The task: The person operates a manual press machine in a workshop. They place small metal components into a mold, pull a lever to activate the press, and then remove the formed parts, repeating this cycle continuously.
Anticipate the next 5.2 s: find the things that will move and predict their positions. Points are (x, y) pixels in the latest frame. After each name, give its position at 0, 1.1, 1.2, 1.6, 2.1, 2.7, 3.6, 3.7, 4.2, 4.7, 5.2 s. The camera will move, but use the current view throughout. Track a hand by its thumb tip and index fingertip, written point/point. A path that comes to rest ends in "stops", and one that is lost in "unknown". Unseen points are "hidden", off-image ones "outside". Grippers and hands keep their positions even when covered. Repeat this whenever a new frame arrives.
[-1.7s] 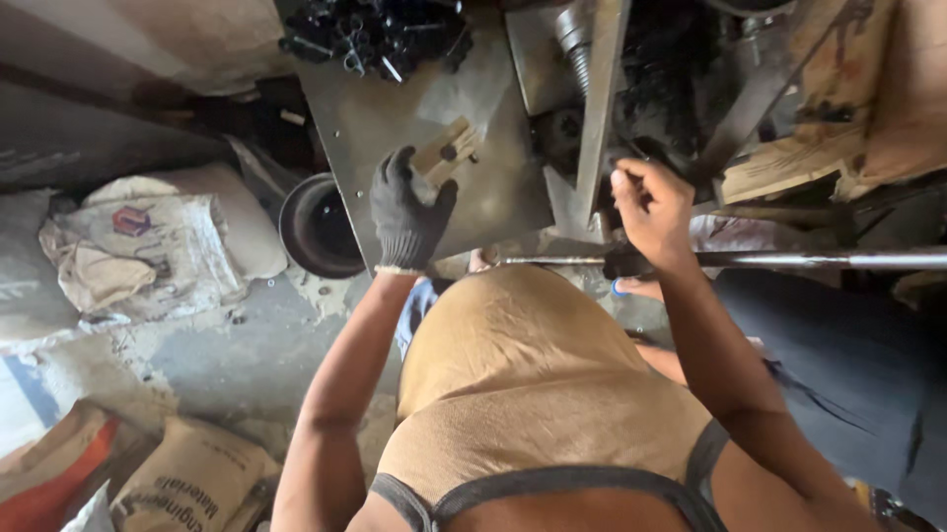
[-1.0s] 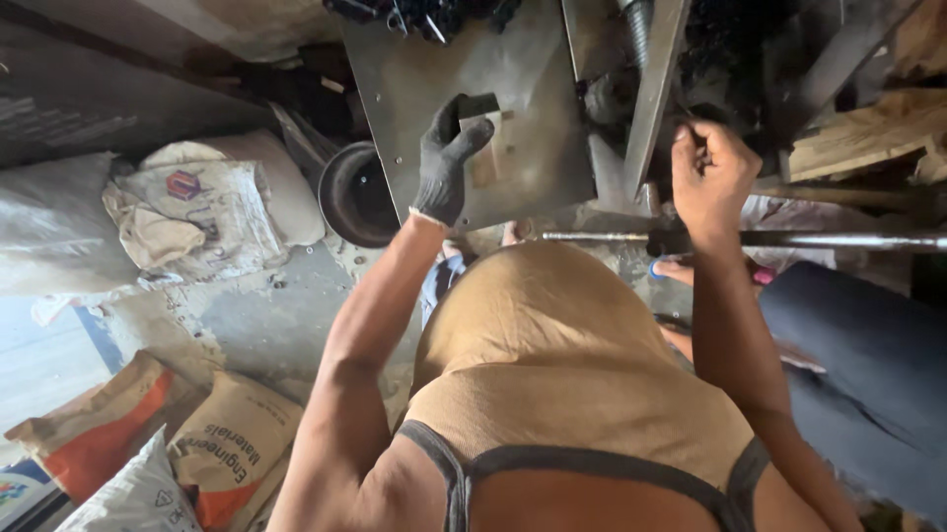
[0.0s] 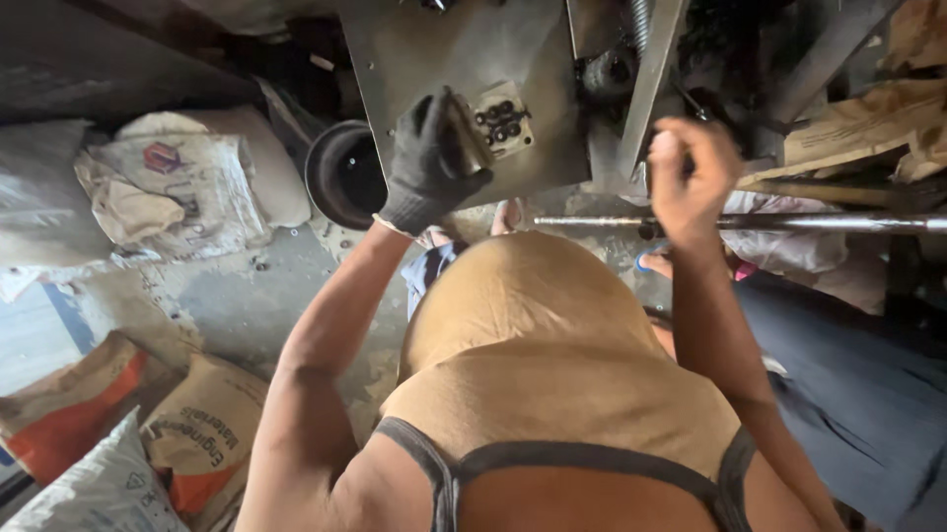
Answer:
metal mold half with stacked plates: (465, 136) (444, 151) (448, 151) (454, 155) (444, 151) (463, 144) outside outside outside outside hidden
square metal mold half with cavities: (505, 123) (505, 123) (505, 123) (506, 126) (489, 143) (484, 150) outside outside outside hidden hidden
black molded plastic ring cluster: (500, 121) outside outside outside outside outside hidden hidden hidden hidden hidden
long steel screw handle bar: (747, 223) (747, 223) (747, 223) (747, 223) (747, 223) (747, 223) (747, 223) (747, 223) (747, 223) (747, 223) (793, 193)
left hand: (487, 175)/(445, 88) (467, 200)/(399, 120) (466, 201)/(401, 120) (475, 199)/(419, 131) (458, 195)/(416, 120) (481, 176)/(440, 131) outside outside outside outside (533, 68)/(521, 22)

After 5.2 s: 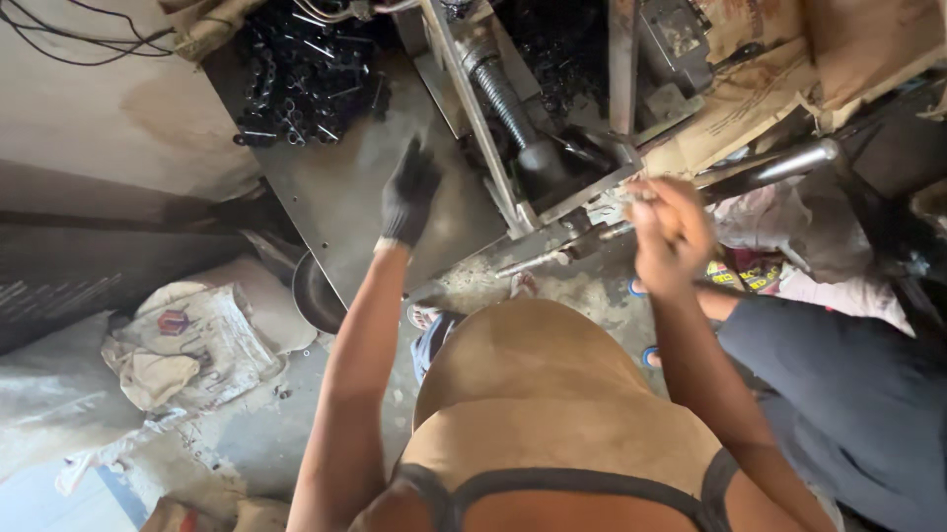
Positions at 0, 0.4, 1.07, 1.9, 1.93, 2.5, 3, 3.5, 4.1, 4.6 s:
long steel screw handle bar: (673, 207) (649, 233) (662, 215) (656, 227) (657, 222) (627, 231) (593, 225) (599, 229) (601, 239) (603, 239)
left hand: (433, 174)/(413, 142) (394, 286)/(380, 265) (429, 298)/(428, 278) (497, 313)/(486, 311) (493, 315)/(481, 314) (481, 333)/(465, 336) (489, 301)/(487, 301) (500, 309)/(495, 309) (524, 320)/(506, 321) (526, 315)/(510, 318)
right hand: (641, 206)/(650, 185) (670, 236)/(688, 210) (717, 199)/(712, 212) (808, 116)/(800, 119) (808, 114)/(797, 121) (762, 117)/(746, 122) (749, 127)/(753, 123) (689, 68)/(690, 41) (674, 31)/(675, 14) (681, 22)/(677, 11)

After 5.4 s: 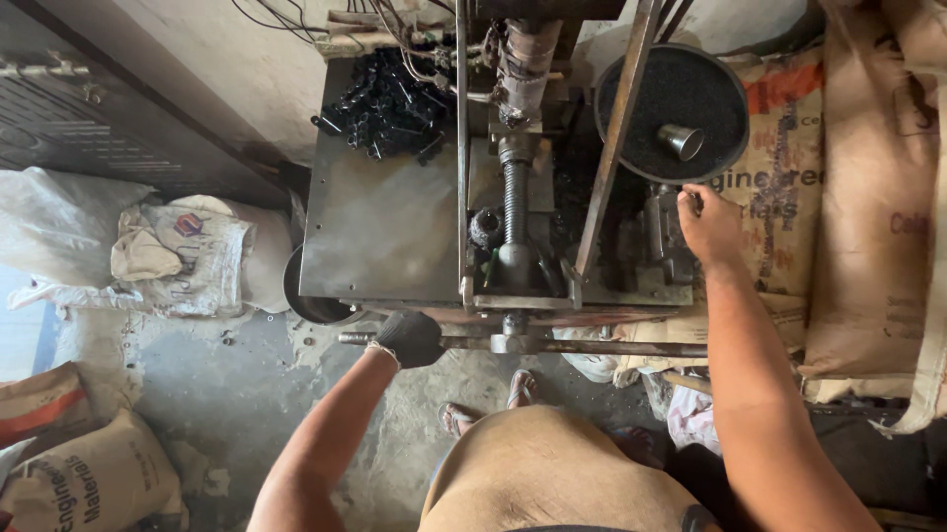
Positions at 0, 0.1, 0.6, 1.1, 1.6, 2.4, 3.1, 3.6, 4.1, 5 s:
long steel screw handle bar: (550, 346) (549, 347) (548, 347) (551, 345) (551, 345) (559, 353) (563, 342) (556, 344) (561, 342) (575, 341)
left hand: (443, 346)/(425, 347) (445, 345)/(424, 348) (442, 345)/(426, 348) (443, 344)/(427, 347) (443, 347)/(426, 346) (447, 350)/(434, 346) (451, 342)/(442, 338) (442, 341)/(432, 337) (407, 336)/(395, 333) (408, 344)/(400, 336)
right hand: (681, 194)/(686, 186) (682, 195)/(687, 187) (687, 195)/(690, 187) (689, 191)/(692, 185) (696, 195)/(696, 188) (733, 193)/(727, 183) (717, 267)/(721, 254) (733, 269)/(730, 266) (736, 271)/(739, 255) (663, 80)/(661, 68)

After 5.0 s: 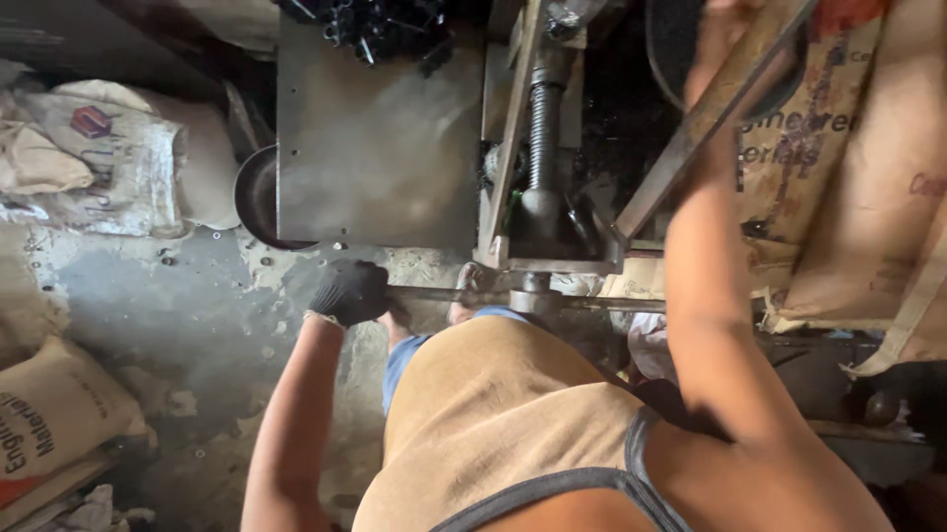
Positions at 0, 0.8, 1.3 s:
long steel screw handle bar: (570, 301) (563, 298) (589, 310)
left hand: (388, 300)/(378, 290) (392, 289)/(380, 286) (427, 288)/(430, 274)
right hand: (734, 8)/outside (825, 301)/(782, 295) (819, 338)/(786, 317)

